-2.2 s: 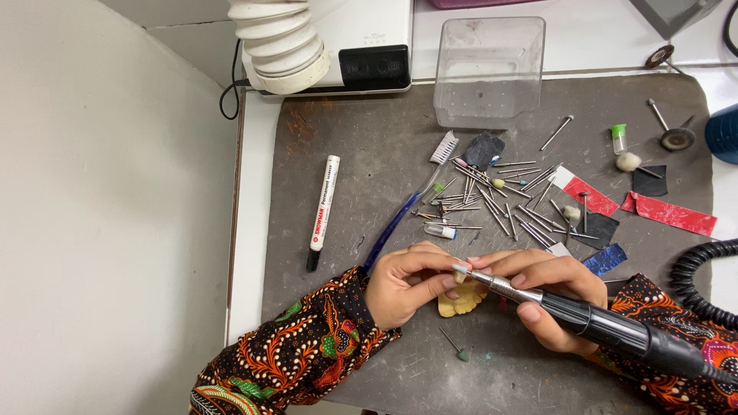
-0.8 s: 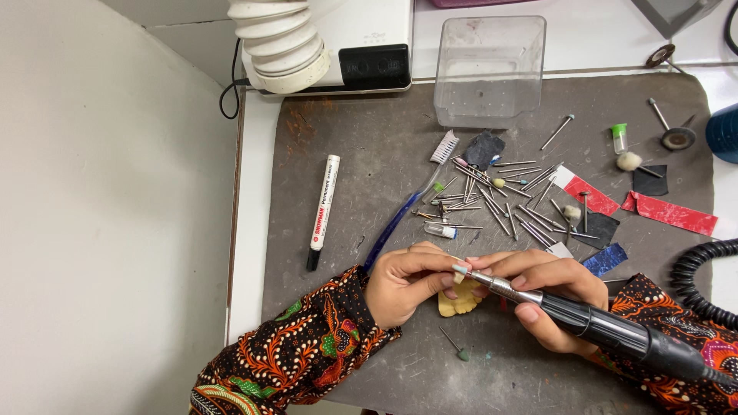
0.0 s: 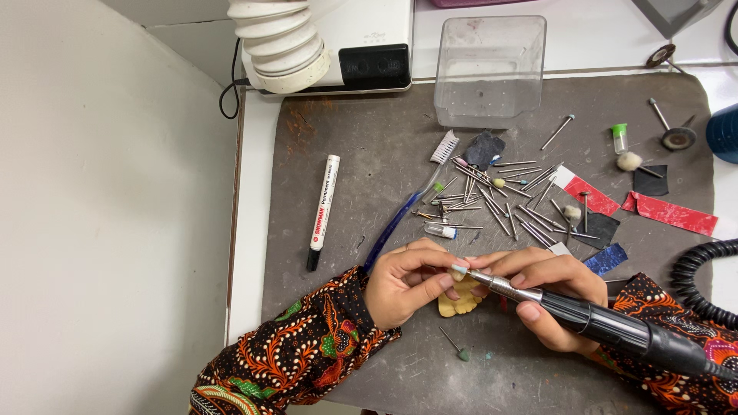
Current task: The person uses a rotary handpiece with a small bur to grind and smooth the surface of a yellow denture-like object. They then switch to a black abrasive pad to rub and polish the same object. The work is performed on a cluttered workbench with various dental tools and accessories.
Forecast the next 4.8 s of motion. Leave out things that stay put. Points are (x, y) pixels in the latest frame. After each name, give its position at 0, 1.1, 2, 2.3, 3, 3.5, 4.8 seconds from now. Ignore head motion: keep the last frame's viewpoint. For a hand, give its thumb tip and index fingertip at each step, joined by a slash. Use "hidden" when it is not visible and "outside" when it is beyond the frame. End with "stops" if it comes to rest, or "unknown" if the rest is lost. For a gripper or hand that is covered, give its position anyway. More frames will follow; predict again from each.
black and silver rotary handpiece: (582, 316) (584, 319) (586, 291) (587, 279) stops
left hand: (447, 279)/(461, 266) (445, 275)/(454, 262) (445, 275)/(450, 258) (446, 277)/(450, 258) (453, 289)/(456, 274) stops
right hand: (522, 304)/(520, 281) (521, 305)/(516, 285) (534, 281)/(518, 262) (532, 276)/(513, 266) (531, 285)/(514, 280) stops

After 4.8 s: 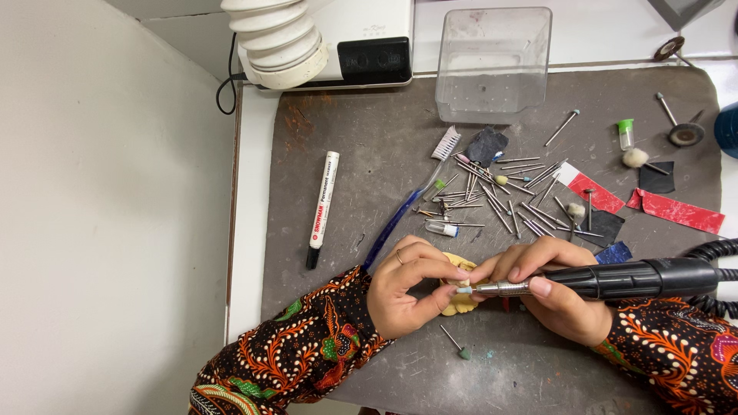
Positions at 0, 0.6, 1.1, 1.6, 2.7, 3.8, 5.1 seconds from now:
black and silver rotary handpiece: (590, 281) (591, 284) (590, 271) (585, 266) (586, 272) (580, 280) (582, 274)
small ivory dental bridge: (462, 282) (462, 281) (456, 271) stops
left hand: (455, 290)/(458, 274) (455, 288)/(458, 273) (452, 280)/(459, 262) (453, 278)/(460, 260) (452, 273)/(457, 255) (453, 276)/(456, 258) (455, 279)/(455, 265)
right hand: (535, 283)/(518, 278) (536, 283)/(520, 275) (545, 261)/(526, 257) (539, 256)/(519, 251) (535, 262)/(520, 254) (525, 274)/(513, 263) (528, 266)/(517, 258)

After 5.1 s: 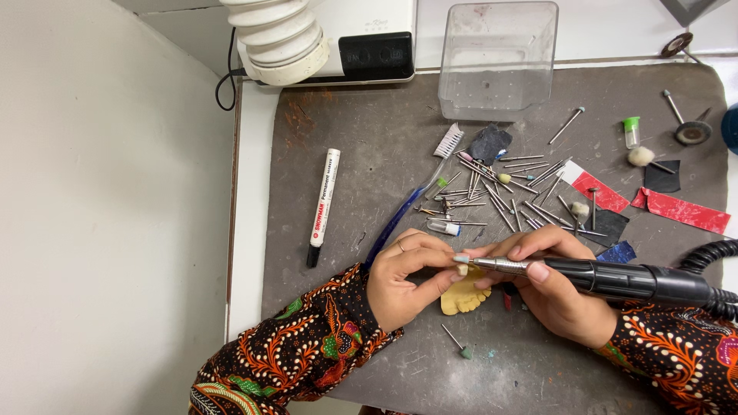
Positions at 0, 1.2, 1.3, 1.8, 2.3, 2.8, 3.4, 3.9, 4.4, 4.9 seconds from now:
right hand: (531, 266)/(519, 258) (525, 272)/(513, 269) (527, 270)/(513, 267) (526, 269)/(511, 266) (526, 275)/(514, 275) (526, 273)/(513, 273) (536, 258)/(518, 260) stops

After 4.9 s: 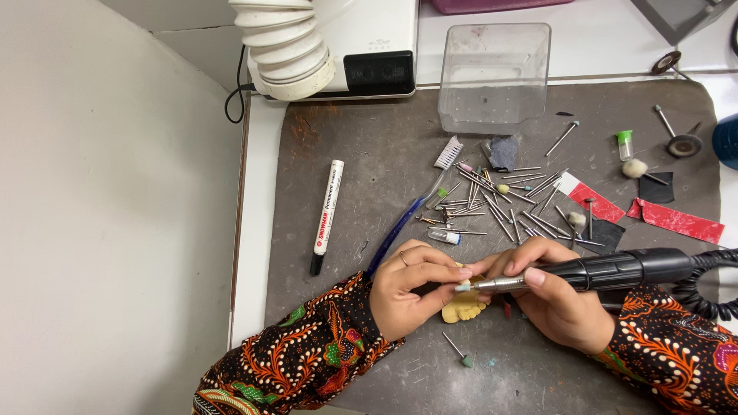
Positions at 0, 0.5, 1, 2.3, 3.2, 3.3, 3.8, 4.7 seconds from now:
black and silver rotary handpiece: (579, 274) (583, 271) (579, 272) (564, 313) (561, 323) (561, 324) (546, 333) (545, 335)
small ivory dental bridge: (465, 282) (464, 284) (461, 282) (457, 268) (456, 267) (456, 268) (450, 268) (449, 268)
left hand: (456, 290)/(463, 274) (457, 290)/(457, 278) (455, 288)/(462, 273) (450, 277)/(453, 261) (456, 275)/(444, 266) (455, 276)/(439, 271) (454, 280)/(433, 274) (454, 277)/(433, 273)
right hand: (530, 270)/(513, 271) (538, 262)/(517, 262) (532, 270)/(516, 267) (509, 294)/(510, 283) (508, 313)/(509, 275) (506, 313)/(507, 278) (487, 319)/(492, 287) (487, 326)/(491, 292)

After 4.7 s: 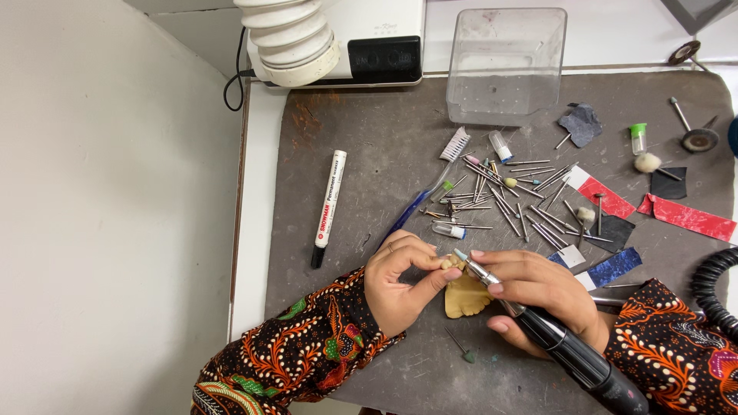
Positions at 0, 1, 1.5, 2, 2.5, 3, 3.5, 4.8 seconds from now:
black and silver rotary handpiece: (548, 332) (545, 327) (550, 302) (556, 306) (565, 312) (572, 311) (550, 309) (545, 309)
small ivory dental bridge: (451, 263) (447, 258) (441, 248) (434, 238) (429, 230) (438, 232) (442, 236) (453, 243)
left hand: (456, 272)/(434, 268) (443, 265)/(426, 263) (404, 211)/(399, 205) unknown
right hand: (489, 322)/(494, 288) (483, 307)/(488, 273) (506, 288)/(505, 267) (505, 292)/(516, 261) (501, 295)/(511, 265) (506, 291)/(518, 260) (489, 292)/(496, 261) (488, 293)/(493, 262)

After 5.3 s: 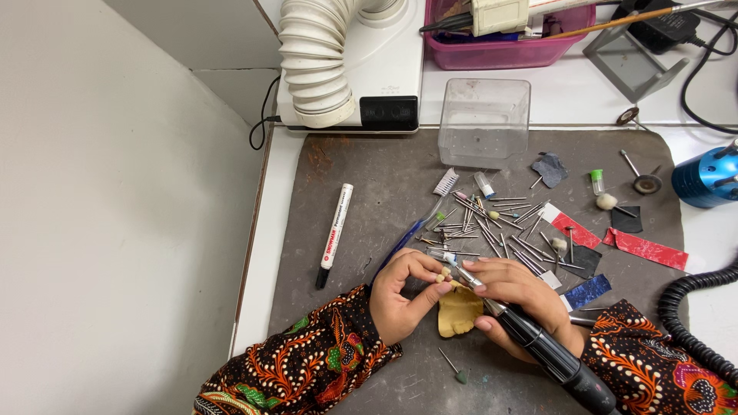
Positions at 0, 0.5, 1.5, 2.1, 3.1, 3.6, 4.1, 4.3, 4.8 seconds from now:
left hand: (447, 286)/(432, 281) (446, 286)/(432, 280) (439, 285)/(431, 283) (440, 286)/(433, 284) (437, 287)/(432, 285) (438, 288)/(430, 281) (437, 281)/(447, 267) (438, 282)/(444, 267) (444, 288)/(448, 276)

